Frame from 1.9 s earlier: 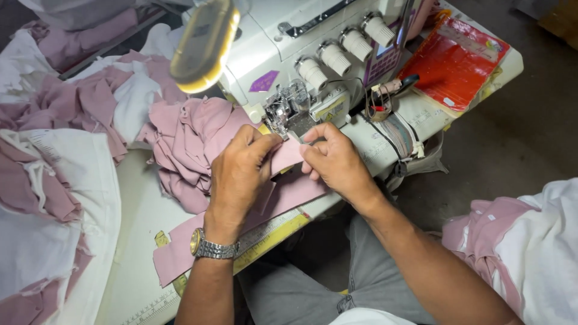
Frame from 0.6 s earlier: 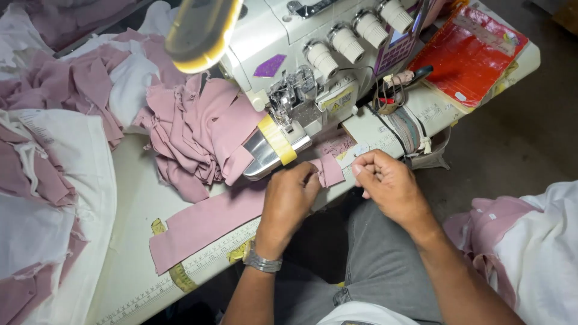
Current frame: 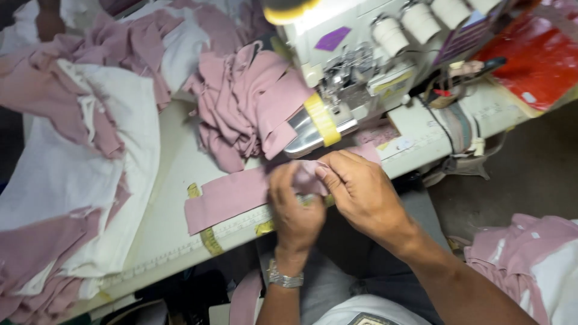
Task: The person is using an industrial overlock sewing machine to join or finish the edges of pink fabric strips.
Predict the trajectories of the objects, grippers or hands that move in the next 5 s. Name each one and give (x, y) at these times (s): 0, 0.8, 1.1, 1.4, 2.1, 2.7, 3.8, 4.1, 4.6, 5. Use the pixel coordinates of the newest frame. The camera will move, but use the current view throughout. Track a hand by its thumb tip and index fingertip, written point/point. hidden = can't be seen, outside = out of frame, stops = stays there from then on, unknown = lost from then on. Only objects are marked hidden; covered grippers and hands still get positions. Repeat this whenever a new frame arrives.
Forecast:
pink fabric strip: (307, 179) (340, 212) (339, 219) (342, 215) (348, 126) (309, 95) (285, 110) stops
pink fabric strip: hidden (274, 186) (274, 186) (274, 186) (274, 186) (274, 186) (278, 183) (275, 183) (272, 180) (272, 222)
left hand: (308, 185)/(294, 164) (344, 204)/(345, 201) (343, 197)/(338, 203) (341, 193)/(334, 197) (339, 113)/(339, 113) (302, 79)/(301, 78) (350, 167)/(355, 165) (349, 164)/(354, 163) (171, 213)/(170, 189) (208, 217)/(195, 195)
right hand: (323, 163)/(317, 171) (349, 196)/(340, 193) (348, 201)/(337, 199) (350, 208)/(336, 197) (358, 130)/(356, 116) (352, 115)/(358, 113) (375, 153)/(371, 148) (368, 158)/(365, 155) (388, 140)/(378, 136) (366, 173)/(358, 166)

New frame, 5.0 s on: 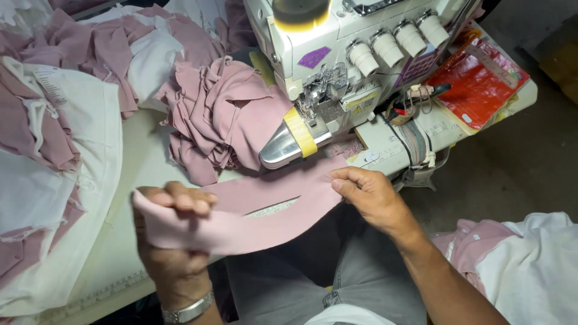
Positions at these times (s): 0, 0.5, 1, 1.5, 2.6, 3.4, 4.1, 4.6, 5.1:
pink fabric strip: (248, 233) (312, 224) (324, 228) (314, 221) (306, 218) (307, 142) (267, 110) (265, 116) (265, 116)
pink fabric strip: (253, 193) (253, 193) (253, 193) (253, 193) (253, 193) (253, 193) (253, 193) (255, 187) (290, 179)
left hand: (179, 230)/(165, 207) (312, 260)/(309, 257) (324, 205)/(321, 212) (304, 199)/(300, 198) (295, 199)/(296, 196) (301, 123)/(294, 124) (259, 93)/(257, 86) (327, 174)/(327, 172) (295, 194)/(282, 173)
right hand: (334, 184)/(326, 177) (340, 188)/(337, 191) (329, 209)/(321, 207) (324, 225)/(313, 214) (321, 212)/(322, 213) (326, 139)/(322, 121) (342, 139)/(346, 133) (367, 170)/(363, 170) (314, 165)/(308, 171)

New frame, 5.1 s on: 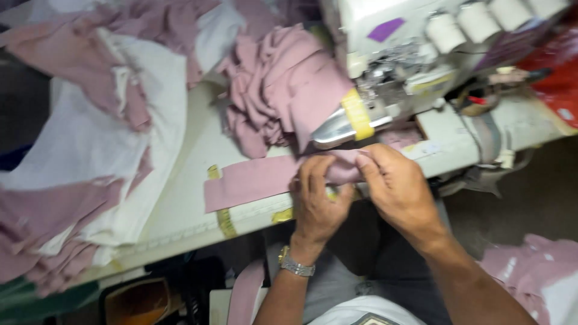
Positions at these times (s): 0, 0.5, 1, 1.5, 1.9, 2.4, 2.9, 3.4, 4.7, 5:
pink fabric strip: (339, 166) (271, 183) (375, 216) (377, 214) (370, 148) (369, 126) (368, 118) (337, 93) (321, 113) (321, 113)
pink fabric strip: hidden hidden (327, 168) (327, 168) (327, 168) (327, 168) (327, 168) (327, 168) (273, 196) (368, 211)
left hand: (340, 182)/(329, 159) (134, 198)/(141, 189) (380, 190)/(377, 194) (376, 191)/(369, 183) (363, 135)/(368, 133) (359, 110)/(361, 112) (349, 105)/(361, 106) (317, 87)/(321, 82) (180, 207)/(176, 201) (371, 193)/(373, 194)
right hand: (364, 154)/(357, 159) (407, 158)/(404, 165) (379, 196)/(370, 196) (382, 202)/(362, 197) (382, 138)/(381, 129) (379, 127)/(381, 120) (378, 119)/(381, 115) (420, 134)/(426, 131) (389, 173)/(383, 170) (375, 191)/(366, 192)

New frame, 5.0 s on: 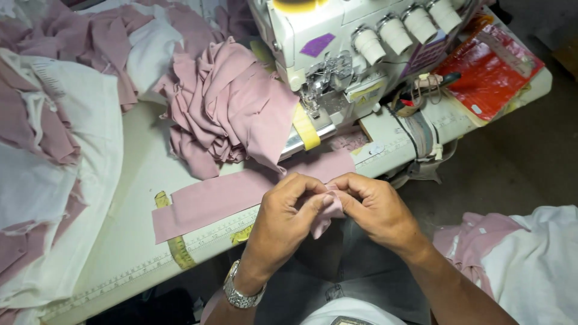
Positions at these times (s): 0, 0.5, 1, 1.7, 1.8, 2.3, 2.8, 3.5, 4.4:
pink fabric strip: (327, 213) (325, 212) (319, 134) (277, 93) (269, 115) stops
pink fabric strip: (239, 195) (239, 195) (239, 195) (239, 195) (239, 195) (250, 189) (280, 182) (330, 213) (327, 171)
left hand: (327, 196)/(329, 196) (324, 192)/(318, 191) (309, 124)/(315, 125) (265, 82)/(265, 79) (275, 109)/(281, 106) (330, 171)/(330, 171) (273, 187)/(259, 168) (320, 198)/(326, 196) (318, 157)/(320, 148)
right hand: (331, 193)/(324, 195) (333, 197)/(318, 194) (332, 133)/(331, 118) (343, 124)/(349, 122) (367, 143)/(369, 141) (368, 163)/(363, 165) (308, 167)/(302, 168) (334, 189)/(328, 191) (342, 152)/(334, 150)

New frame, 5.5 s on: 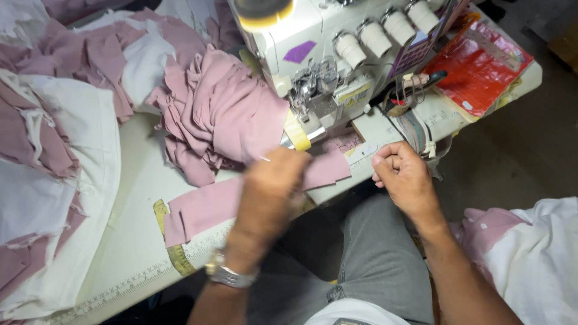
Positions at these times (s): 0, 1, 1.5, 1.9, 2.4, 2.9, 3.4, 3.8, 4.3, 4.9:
pink fabric strip: (221, 203) (311, 191) (388, 208) (297, 223) (330, 252) (316, 239) (314, 196) (303, 143) (266, 108) (247, 121)
left hand: (294, 163)/(295, 163) (101, 248)/(108, 241) (249, 247)/(260, 208) (233, 244)/(230, 246) (324, 228)/(330, 230) (318, 216)/(311, 224) (304, 179)/(307, 173) (291, 129)/(297, 128) (257, 93)/(257, 92) (336, 178)/(336, 170)
right hand: (372, 159)/(373, 157) (381, 162)/(378, 156) (519, 194)/(535, 184) (332, 202)/(329, 206) (326, 213)/(319, 216) (323, 221)/(312, 220) (327, 171)/(317, 168) (316, 141)/(318, 130) (315, 131)/(321, 129) (364, 177)/(361, 175)

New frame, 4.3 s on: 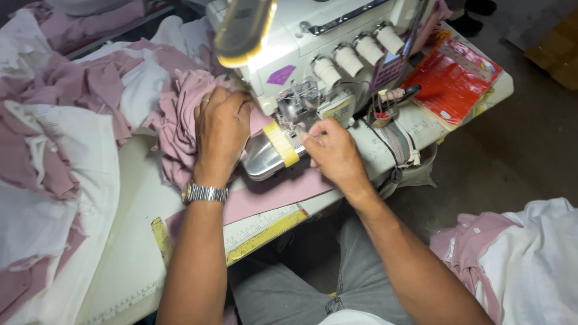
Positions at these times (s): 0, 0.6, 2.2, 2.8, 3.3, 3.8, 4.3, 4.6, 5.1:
pink fabric strip: (256, 119) (238, 131) (238, 131) (238, 131) (238, 131) (238, 131) hidden hidden hidden
pink fabric strip: (257, 199) (250, 199) (297, 231) (303, 236) (302, 204) (287, 149) (255, 123) (244, 140) (244, 140)
left hand: (248, 106)/(247, 105) (327, 183)/(327, 175) (287, 224)/(289, 222) (304, 214)/(296, 217) (296, 187)/(295, 179) (276, 135)/(281, 135) (247, 121)/(249, 117) (331, 185)/(329, 174) (326, 184)/(329, 178)
right hand: (304, 139)/(310, 137) (353, 181)/(351, 179) (310, 208)/(304, 211) (311, 223)/(298, 220) (317, 178)/(308, 176) (303, 145)/(305, 138) (338, 155)/(339, 147) (353, 170)/(352, 165) (336, 174)/(335, 178)

